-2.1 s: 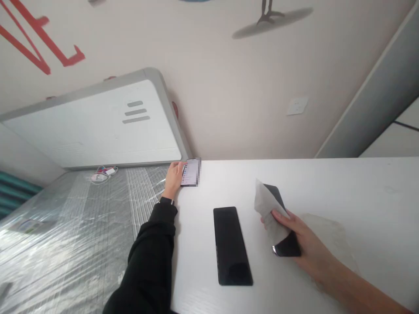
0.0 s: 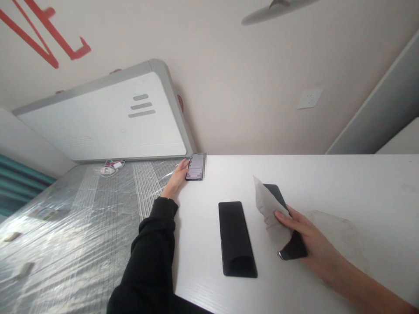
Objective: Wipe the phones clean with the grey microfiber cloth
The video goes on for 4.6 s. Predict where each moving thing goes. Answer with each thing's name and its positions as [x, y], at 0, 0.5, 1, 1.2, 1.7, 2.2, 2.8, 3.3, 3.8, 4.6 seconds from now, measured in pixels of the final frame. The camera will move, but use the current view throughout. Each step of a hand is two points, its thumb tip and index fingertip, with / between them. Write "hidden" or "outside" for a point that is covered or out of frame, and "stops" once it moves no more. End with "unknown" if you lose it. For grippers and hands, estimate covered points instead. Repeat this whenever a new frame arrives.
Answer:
lilac phone with black screen: [285, 222] [286, 221] [285, 219] [286, 217] [285, 213] [286, 214] stops
grey microfiber cloth: [272, 214] [275, 214] [274, 211] [274, 209] stops

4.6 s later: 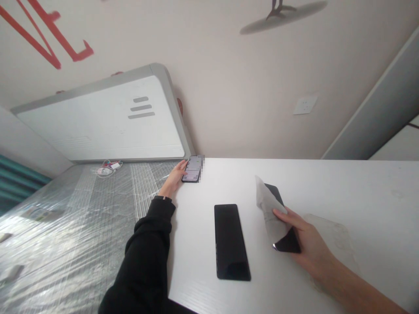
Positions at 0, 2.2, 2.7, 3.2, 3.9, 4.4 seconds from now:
left hand: [187, 176]/[187, 159] [196, 163]/[193, 159] [195, 176]/[188, 159] [193, 161]/[191, 158] [195, 177]/[186, 159] [193, 177]/[187, 159]

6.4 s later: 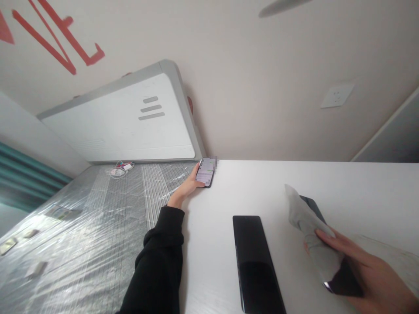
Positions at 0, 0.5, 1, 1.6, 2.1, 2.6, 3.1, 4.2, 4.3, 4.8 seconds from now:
lilac phone with black screen: [329, 247] [328, 246] [326, 245] [324, 242] [324, 243] [323, 243] [315, 235] [304, 252] [305, 252] [305, 223]
grey microfiber cloth: [313, 234] [313, 233] [310, 233] [307, 228] [308, 229] [307, 229] [302, 221] [276, 223] [274, 221] [237, 226]
left hand: [205, 185]/[200, 162] [207, 185]/[200, 163] [205, 180]/[200, 162] [206, 183]/[200, 160] [207, 176]/[201, 160] [205, 164]/[203, 159] [191, 169]/[192, 161] [298, 230]/[262, 188] [288, 230]/[256, 190] [201, 214]/[213, 186]
right hand: [307, 234]/[303, 224] [308, 233]/[304, 225] [303, 237]/[304, 224] [302, 230]/[301, 223] [304, 231]/[303, 223] [303, 230]/[299, 220] [305, 221]/[293, 214] [309, 248]/[284, 244] [312, 252]/[287, 249] [331, 229]/[292, 210]

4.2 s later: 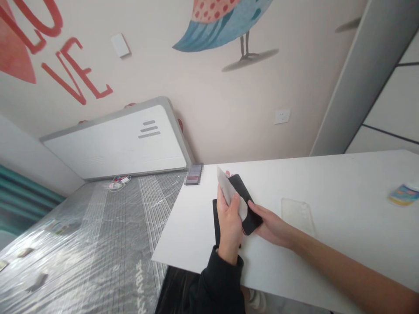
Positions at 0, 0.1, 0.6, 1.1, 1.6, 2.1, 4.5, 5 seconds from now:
lilac phone with black screen: [245, 204] [245, 205] [249, 192] [252, 199] [240, 212] [239, 212] [248, 209] [253, 227]
grey microfiber cloth: [231, 192] [231, 191] [212, 199] [223, 210] [220, 221] [216, 220] [242, 217] [233, 210]
left hand: [239, 191]/[225, 175] [236, 193]/[222, 176] [189, 193]/[197, 177] [195, 199]/[210, 184] [207, 201]/[218, 189] [202, 201]/[218, 193] [306, 243]/[273, 201] [231, 197]/[221, 181]
right hand: [245, 200]/[237, 205] [246, 201]/[239, 207] [257, 191]/[245, 188] [249, 215]/[246, 189] [240, 229]/[231, 203] [238, 227]/[230, 203] [297, 234]/[273, 198] [252, 216]/[238, 218]

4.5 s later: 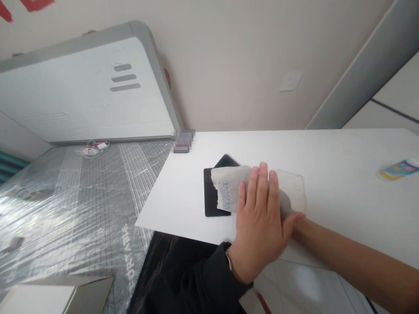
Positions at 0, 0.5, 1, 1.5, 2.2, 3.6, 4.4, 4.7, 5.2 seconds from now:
lilac phone with black screen: [242, 179] [246, 197] [242, 195] [236, 190] [234, 175] [230, 174] [235, 167] [234, 177] [233, 171]
grey microfiber cloth: [234, 187] [226, 180] [218, 179] [210, 178] [221, 178] [225, 185] [233, 181] [221, 177] [226, 180]
left hand: [299, 212]/[272, 171] [224, 166]/[214, 147] [208, 162]/[218, 171] [202, 164]/[211, 161] [225, 169]/[224, 175] [229, 170]/[225, 175] [236, 176]/[235, 172] [226, 172]/[222, 172] [233, 176]/[227, 172]
right hand: [295, 205]/[272, 167] [246, 186]/[230, 188] [244, 186]/[226, 190] [238, 191]/[224, 181] [234, 183]/[231, 186] [233, 187]/[250, 202] [240, 176]/[244, 196] [227, 191]/[241, 205] [232, 185]/[244, 201]

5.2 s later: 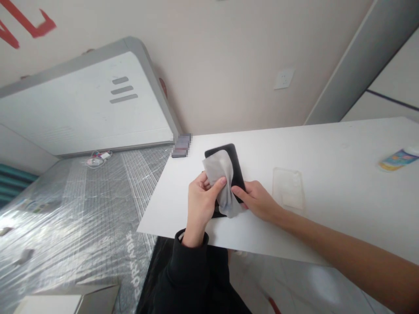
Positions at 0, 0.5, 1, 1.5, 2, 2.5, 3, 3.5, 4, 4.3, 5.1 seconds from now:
lilac phone with black screen: [228, 172] [234, 191] [236, 169] [221, 181] [220, 174] [219, 185] [218, 185] [223, 176] [221, 168] [217, 180] [228, 177]
grey microfiber cloth: [222, 181] [223, 186] [215, 187] [197, 176] [199, 171] [198, 170] [200, 177] [210, 176] [215, 175] [194, 178] [215, 173]
left hand: [228, 176]/[223, 173] [229, 177]/[224, 182] [220, 176]/[216, 186] [197, 165]/[198, 167] [204, 167]/[203, 166] [206, 168]/[202, 167] [208, 168]/[205, 169] [219, 173]/[218, 174] [218, 172]/[218, 174] [198, 168]/[198, 170] [221, 172]/[222, 178]
right hand: [227, 185]/[242, 201] [243, 164]/[242, 178] [250, 156]/[248, 167] [227, 190]/[223, 183] [225, 193]/[222, 188] [224, 195]/[220, 197] [224, 195]/[220, 199] [226, 189]/[224, 193] [231, 179]/[228, 187] [227, 188]/[229, 195] [221, 196]/[224, 188]

